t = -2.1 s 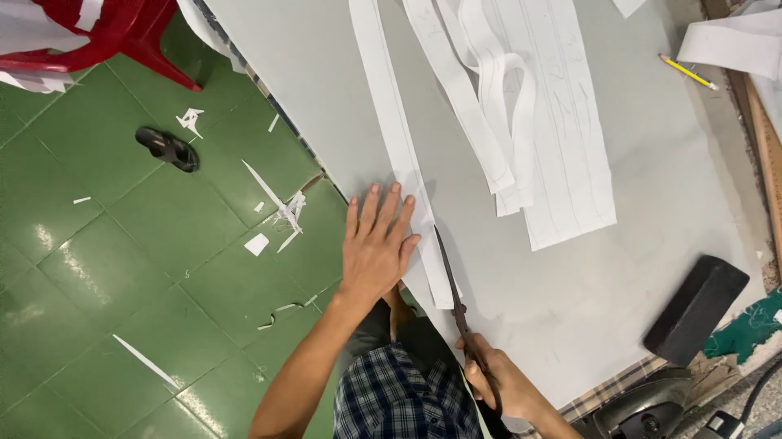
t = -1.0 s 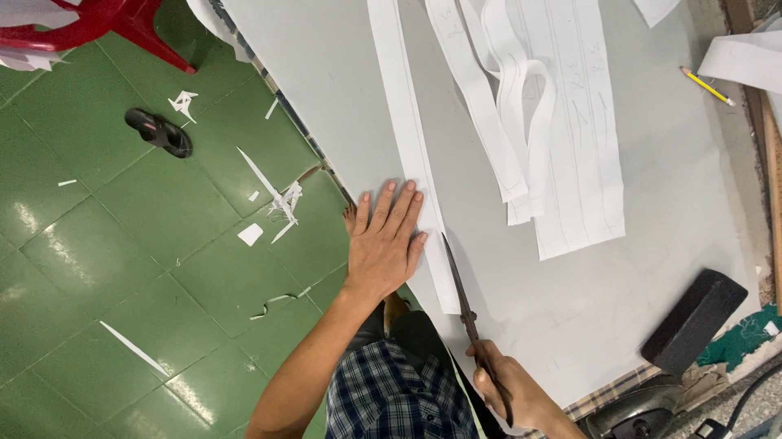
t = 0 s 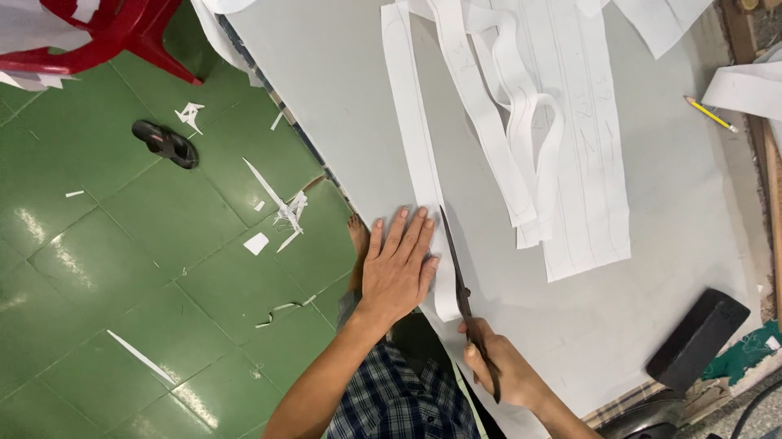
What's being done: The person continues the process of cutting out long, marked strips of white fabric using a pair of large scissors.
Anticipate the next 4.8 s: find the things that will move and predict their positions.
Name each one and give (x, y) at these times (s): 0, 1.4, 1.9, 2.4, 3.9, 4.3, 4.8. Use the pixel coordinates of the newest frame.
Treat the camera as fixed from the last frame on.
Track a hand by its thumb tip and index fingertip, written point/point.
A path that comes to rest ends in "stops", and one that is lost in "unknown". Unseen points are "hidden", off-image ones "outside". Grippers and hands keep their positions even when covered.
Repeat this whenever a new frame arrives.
large dark scissors: (463, 296) (450, 251) (446, 235) (460, 265) (453, 258) (446, 238) (446, 238)
long white fabric strip: (423, 171) (418, 141) (415, 137) (432, 154) (424, 185) stops
left hand: (436, 257)/(432, 218) (424, 193)/(417, 148) (423, 193)/(416, 150) (436, 31)/(433, 5) (413, 158)/(415, 116) (410, 154)/(415, 115) (409, 152)/(412, 111)
right hand: (464, 345)/(457, 337) (448, 297)/(444, 298) (444, 280)/(441, 289) (466, 312)/(457, 318) (450, 301)/(438, 304) (438, 282)/(443, 294) (442, 282)/(439, 289)

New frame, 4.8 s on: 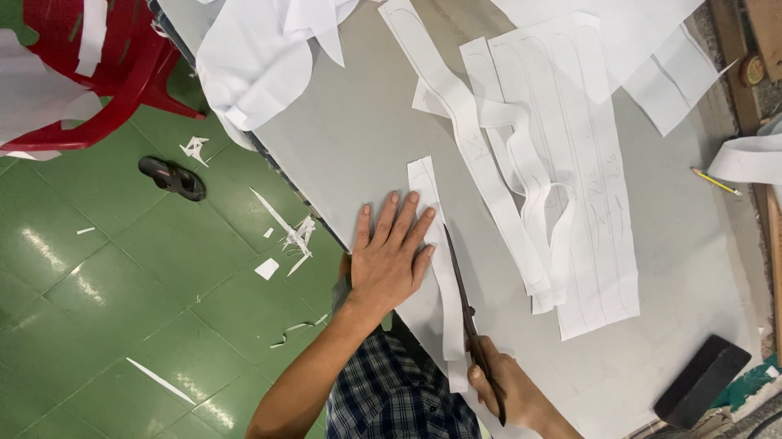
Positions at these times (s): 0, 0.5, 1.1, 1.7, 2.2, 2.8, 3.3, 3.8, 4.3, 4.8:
large dark scissors: (468, 313) (460, 287) (459, 280) (457, 267) (454, 256) (459, 254) (467, 248) (603, 315) (605, 306) (599, 276)
long white fabric strip: (446, 274) (443, 254) (435, 237) (427, 233) (422, 231) (422, 231) (442, 260) (516, 280) (571, 311) (571, 311)
thin white fabric offcut: hidden hidden hidden hidden (478, 344) (478, 344) (478, 344) (478, 344) (444, 273) (418, 48)
left hand: (433, 245)/(434, 206) (431, 223)/(425, 178) (431, 222)/(424, 174) (429, 221)/(423, 174) (429, 223)/(421, 174) (428, 221)/(420, 173) (436, 231)/(423, 177) (385, 112)/(425, 82) (496, 332)/(483, 328) (522, 243)/(555, 226)
right hand: (469, 367)/(463, 360) (461, 338)/(453, 330) (457, 329)/(450, 326) (459, 316)/(454, 313) (452, 305)/(451, 300) (461, 302)/(462, 302) (473, 299)/(474, 306) (571, 363)/(570, 349) (566, 334)/(596, 327) (553, 299)/(584, 296)

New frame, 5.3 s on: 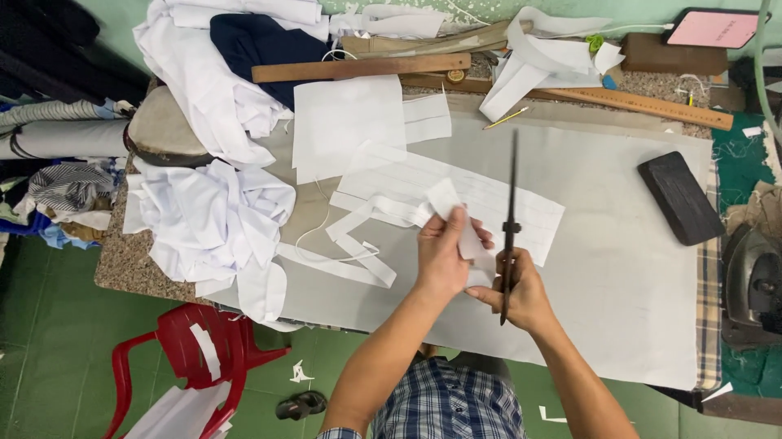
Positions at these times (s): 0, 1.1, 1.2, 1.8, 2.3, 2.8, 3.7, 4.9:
large dark scissors: (511, 228) (590, 314) (614, 338) (603, 361) (581, 356) (582, 355) (586, 348) (582, 343)
long white fabric strip: (458, 222) (424, 293) (424, 293) (428, 299) (442, 306) stops
left hand: (461, 209)/(469, 209) (409, 288)/(379, 283) (471, 317)/(440, 308) (534, 345)/(542, 342) (530, 343)/(537, 341) (530, 343)/(539, 343) (531, 344)/(541, 345) (532, 344)/(544, 350)
right hand: (471, 293)/(498, 267) (629, 349)/(611, 340) (657, 366)/(646, 369) (643, 381)/(629, 393) (617, 385)/(604, 386) (615, 384)/(610, 386) (622, 377)/(622, 376) (623, 364)/(611, 366)

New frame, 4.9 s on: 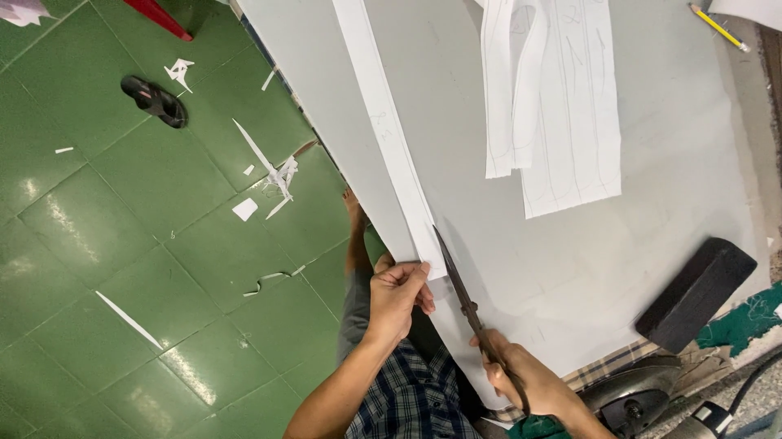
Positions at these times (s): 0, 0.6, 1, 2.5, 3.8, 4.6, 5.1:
large dark scissors: (469, 310) (461, 301) (461, 302) (461, 303) (448, 274) (438, 255) (432, 245)
long white fabric strip: (392, 140) (392, 141) (393, 144) (390, 146) (382, 124) (369, 92) (366, 79)
left hand: (427, 265)/(430, 280) (427, 267)/(431, 277) (419, 268)/(416, 279) (413, 218)/(403, 180) (408, 219)/(399, 179) (383, 168)/(368, 126) (386, 146)/(375, 99)
right hand: (488, 363)/(465, 347) (471, 355)/(460, 343) (472, 354)/(460, 345) (463, 357)/(459, 342) (445, 323)/(444, 318) (440, 304)/(434, 300) (428, 290)/(425, 293)

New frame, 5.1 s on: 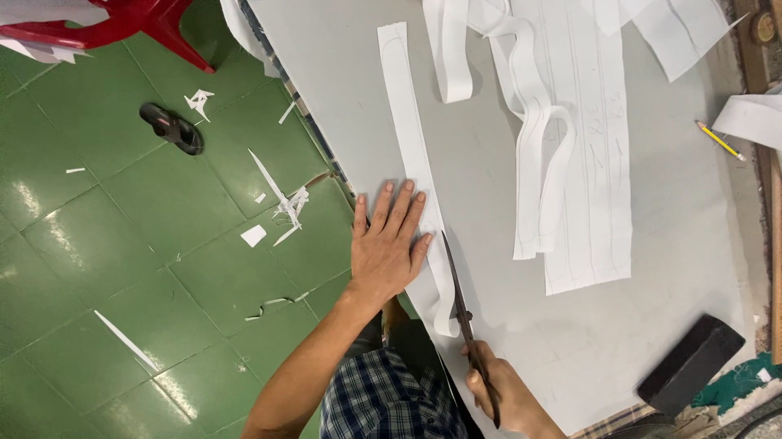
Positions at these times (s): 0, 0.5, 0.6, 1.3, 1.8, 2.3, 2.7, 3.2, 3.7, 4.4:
large dark scissors: (464, 318) (461, 303) (458, 293) (448, 262) (445, 256) (446, 255) (435, 223) (437, 224) (431, 203) (426, 189)
long white fabric strip: (418, 177) (419, 179) (420, 182) (415, 173) (416, 169) (416, 168) (412, 164) (413, 166) (409, 157) (406, 141)
left hand: (431, 234)/(424, 192) (427, 231)/(420, 190) (426, 230)/(420, 190) (421, 228)/(416, 189) (412, 152)/(406, 105) (409, 148)/(405, 104) (402, 147)/(404, 106) (402, 147)/(403, 106) (394, 102)/(388, 55) (395, 78)/(396, 30)
right hand: (465, 368)/(454, 362) (466, 356)/(455, 341) (459, 344)/(450, 331) (447, 309)/(440, 307) (446, 303)/(435, 298) (447, 300)/(436, 298) (429, 265)/(427, 269) (435, 269)/(429, 270) (429, 248)/(423, 255) (417, 226)/(413, 241)

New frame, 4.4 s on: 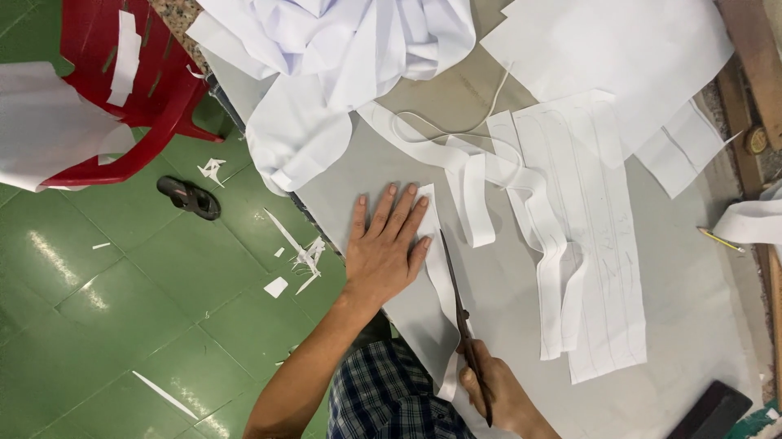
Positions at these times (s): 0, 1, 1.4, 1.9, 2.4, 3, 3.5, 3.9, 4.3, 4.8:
large dark scissors: (462, 316) (453, 282) (455, 283) (459, 282) (461, 273) (595, 375) (620, 411) (627, 414) (606, 414) (582, 409)
long white fabric strip: (441, 280) (437, 277) (437, 277) (438, 277) (440, 284) (426, 141) (454, 100) stops
thin white fabric offcut: hidden (493, 387) (493, 387) (493, 387) (493, 387) (493, 387) (493, 387) (499, 388) (508, 385) hidden
left hand: (430, 237)/(426, 196) (427, 236)/(420, 192) (428, 235)/(420, 192) (428, 237)/(421, 192) (429, 242)/(420, 195) (457, 142)/(458, 129) (535, 319)/(532, 318) (464, 287)/(482, 296) (454, 316)/(454, 317) (542, 269)/(545, 276)
right hand: (462, 367)/(454, 361) (451, 335)/(446, 327) (456, 333)/(453, 328) (461, 332)/(460, 331) (470, 324)/(471, 328) (577, 424)/(561, 405) outside/(580, 431) outside/(586, 429) (563, 438)/(565, 425) (536, 427)/(542, 418)

